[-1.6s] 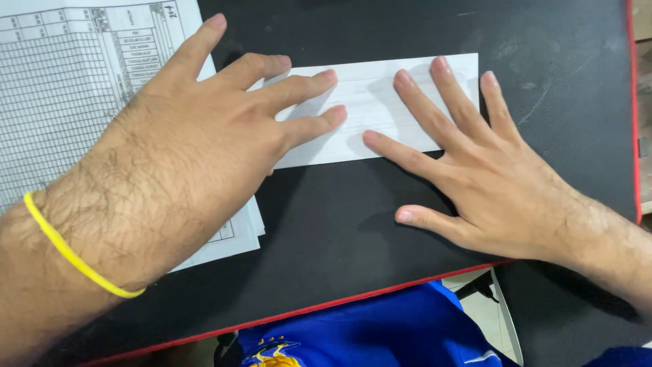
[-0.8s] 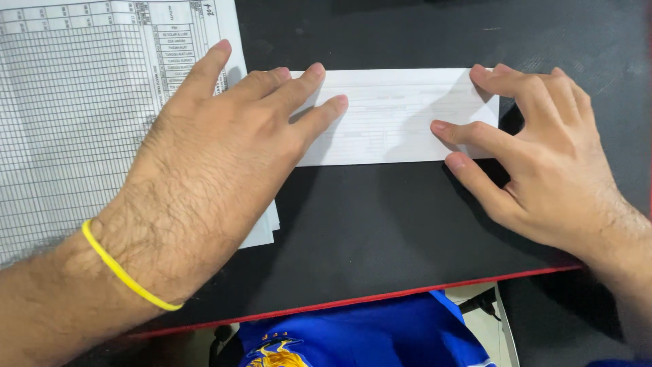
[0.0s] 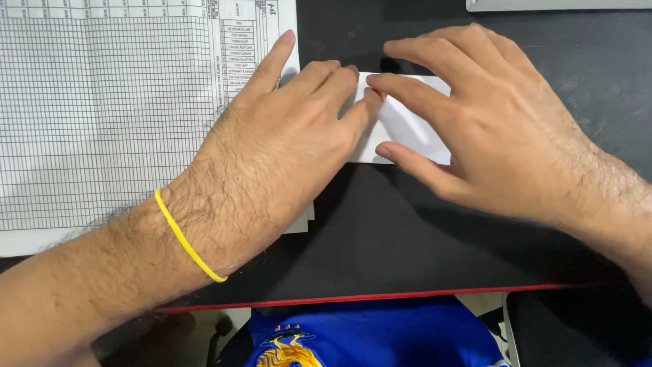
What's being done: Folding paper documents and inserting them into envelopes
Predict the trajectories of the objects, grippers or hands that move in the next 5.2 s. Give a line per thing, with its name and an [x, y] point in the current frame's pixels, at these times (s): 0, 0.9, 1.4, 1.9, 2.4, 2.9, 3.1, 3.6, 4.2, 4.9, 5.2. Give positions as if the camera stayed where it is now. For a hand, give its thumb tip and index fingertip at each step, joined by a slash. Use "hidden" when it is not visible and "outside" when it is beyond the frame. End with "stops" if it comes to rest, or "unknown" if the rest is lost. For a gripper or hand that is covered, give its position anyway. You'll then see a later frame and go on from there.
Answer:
folded white paper sheet: [410, 119] [402, 116] [421, 113] [432, 112] [426, 119] [431, 107] [434, 104] [431, 99] [515, 137] [517, 196] [503, 158]
left hand: [328, 121]/[357, 96] [321, 113]/[352, 93] [323, 143]/[355, 90] [346, 162]/[340, 104] [341, 130]/[325, 149] [362, 100]/[347, 132] [361, 133]/[335, 132] [333, 111]/[328, 151] [422, 81]/[424, 89] [424, 130]/[423, 143] [420, 106]/[428, 112]
right hand: [382, 147]/[379, 83] [396, 166]/[398, 74] [525, 157]/[539, 81] [530, 128]/[545, 99] [460, 130]/[462, 96] [450, 169]/[455, 122] [461, 151]/[468, 126] [448, 151]/[462, 123] [571, 83]/[579, 91] [491, 168]/[485, 171] [510, 134]/[497, 129]

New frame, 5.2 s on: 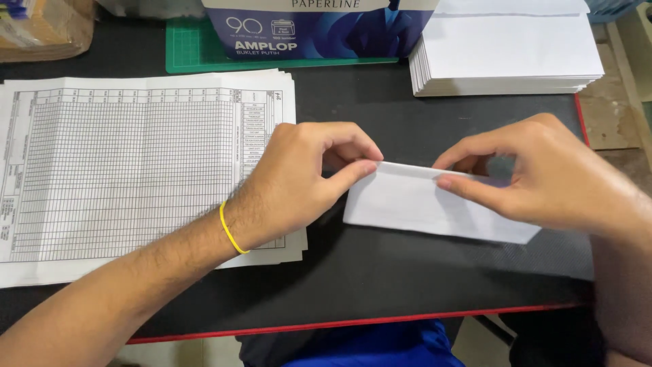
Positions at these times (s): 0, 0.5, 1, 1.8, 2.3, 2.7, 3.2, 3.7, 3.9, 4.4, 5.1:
folded white paper sheet: [444, 203] [422, 179] [423, 183] [406, 168] [383, 131] [377, 117] [410, 150] [393, 197] stops
white envelope with patterned flap: hidden hidden hidden hidden hidden hidden hidden hidden hidden outside [336, 221]
left hand: [373, 166]/[379, 170] [351, 142]/[355, 146] [361, 147]/[358, 150] [358, 127]/[352, 133] [298, 63]/[297, 77] [270, 42]/[277, 50] [334, 104]/[320, 77] outside outside outside [345, 162]/[372, 164]
right hand: [443, 185]/[436, 182] [434, 166]/[428, 151] [379, 150]/[382, 156] [412, 140]/[415, 152] [500, 120]/[509, 131] [584, 112]/[582, 118] [479, 141]/[469, 111] [460, 216]/[453, 194] [432, 201]/[435, 158] [430, 189]/[430, 156] [641, 158]/[465, 118]

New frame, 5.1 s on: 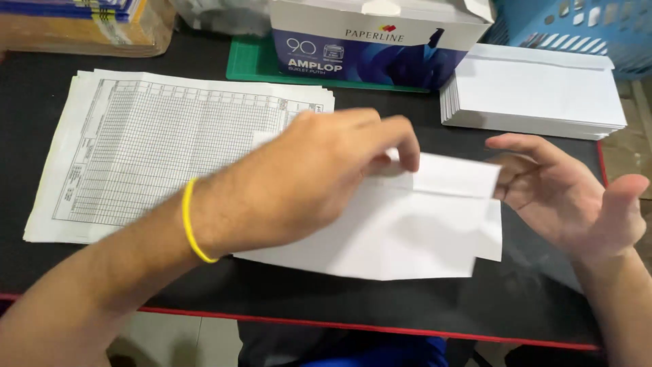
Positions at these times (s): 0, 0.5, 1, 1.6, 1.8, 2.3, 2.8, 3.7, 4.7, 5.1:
folded white paper sheet: [418, 219] [418, 219] [418, 219] [418, 219] [418, 219] [418, 219] [418, 219] [472, 158] [416, 204] [403, 207]
white envelope with patterned flap: [367, 212] [356, 218] [355, 218] [362, 218] [380, 238] [369, 214] [330, 220] [324, 223] [353, 237] [361, 224]
left hand: [382, 162]/[405, 166] [349, 213]/[383, 173] [360, 214]/[387, 177] [358, 212]/[375, 175] [372, 202]/[390, 154] [398, 241]/[378, 170] [366, 229]/[354, 218] [366, 242]/[348, 228] [398, 255]/[379, 243] [398, 248]/[387, 237]
right hand: [642, 183]/[489, 143] [435, 192]/[413, 175] [421, 221]/[411, 194] [421, 203]/[407, 176] [438, 185]/[424, 193] [451, 188]/[439, 177] [449, 180]/[437, 172] [484, 152]/[499, 146] [414, 199]/[407, 175] [408, 209]/[403, 186]

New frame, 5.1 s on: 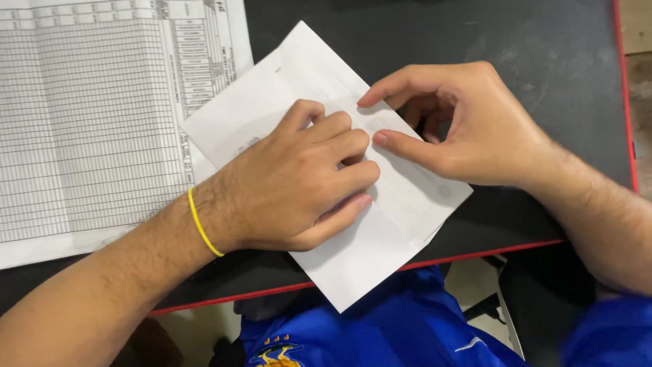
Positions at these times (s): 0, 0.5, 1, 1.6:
folded white paper sheet: [365, 143] [328, 172] [336, 161] [278, 107]
white envelope with patterned flap: [316, 175] [320, 176] [335, 167] [287, 123]
left hand: [368, 196]/[353, 184] [361, 174]/[367, 181] [395, 184]/[383, 178] [367, 104]/[325, 124]
right hand: [375, 139]/[363, 108] [399, 163]/[353, 171] [386, 183]/[373, 154] [417, 148]/[404, 69]

